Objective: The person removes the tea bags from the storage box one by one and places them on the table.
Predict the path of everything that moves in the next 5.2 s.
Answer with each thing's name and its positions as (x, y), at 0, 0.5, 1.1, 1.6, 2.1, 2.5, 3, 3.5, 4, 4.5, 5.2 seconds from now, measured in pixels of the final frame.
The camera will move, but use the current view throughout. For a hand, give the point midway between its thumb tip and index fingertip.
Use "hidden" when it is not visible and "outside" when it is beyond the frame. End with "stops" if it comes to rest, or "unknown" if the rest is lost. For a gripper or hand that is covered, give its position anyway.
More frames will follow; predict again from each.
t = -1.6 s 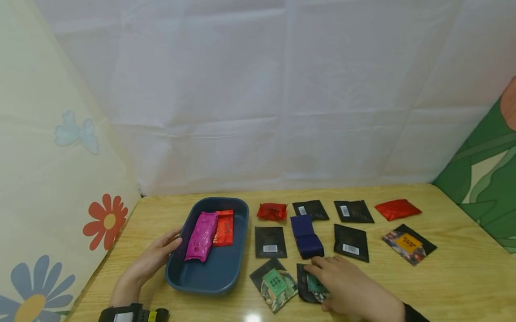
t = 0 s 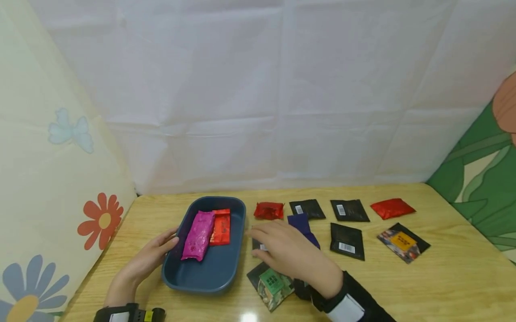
pink tea bag: (198, 235) (198, 235) (198, 235) (198, 235) (198, 235) (191, 238) (190, 242) (180, 251) (180, 229) (186, 232) (198, 245)
right hand: (258, 245) (234, 239) (220, 229) (214, 238) (214, 243) (207, 252) (207, 260) (199, 254) (200, 229) (205, 234) (210, 248)

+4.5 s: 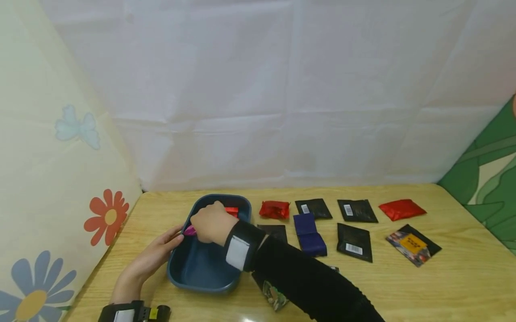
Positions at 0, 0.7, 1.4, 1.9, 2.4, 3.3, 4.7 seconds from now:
pink tea bag: (190, 231) (202, 244) (208, 261) (241, 267) (270, 283) (324, 258) (375, 267)
right hand: (209, 232) (214, 248) (224, 271) (251, 291) (280, 306) (335, 271) (387, 275)

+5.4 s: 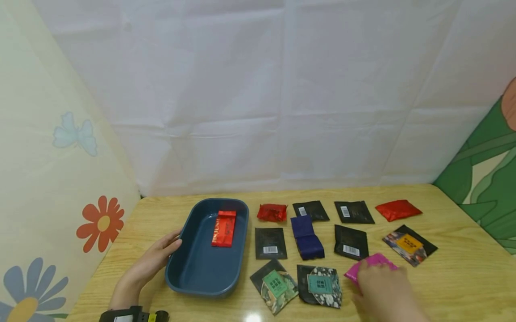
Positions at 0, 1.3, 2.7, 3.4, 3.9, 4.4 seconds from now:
right hand: (366, 289) (355, 272) (286, 265) (251, 251) (234, 247) (227, 240)

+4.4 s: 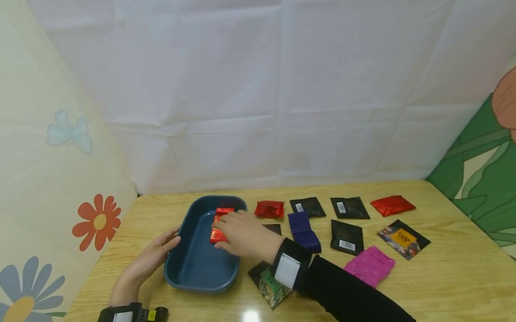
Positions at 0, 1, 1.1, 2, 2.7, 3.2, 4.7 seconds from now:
orange-red flat tea bag: (219, 225) (215, 230) (215, 230) (212, 232) (215, 230) (218, 228) (257, 257)
right hand: (225, 237) (229, 238) (229, 240) (229, 239) (226, 223) (237, 232) (263, 276)

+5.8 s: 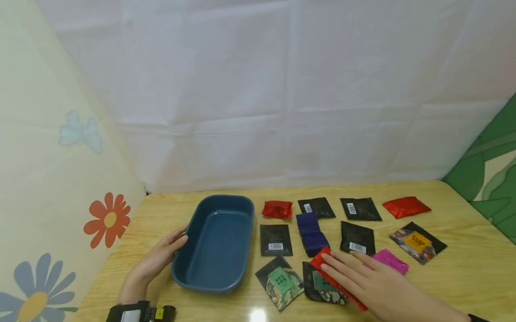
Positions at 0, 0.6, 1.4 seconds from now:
orange-red flat tea bag: (331, 274) (369, 268) (419, 260)
right hand: (342, 297) (378, 276) (426, 280)

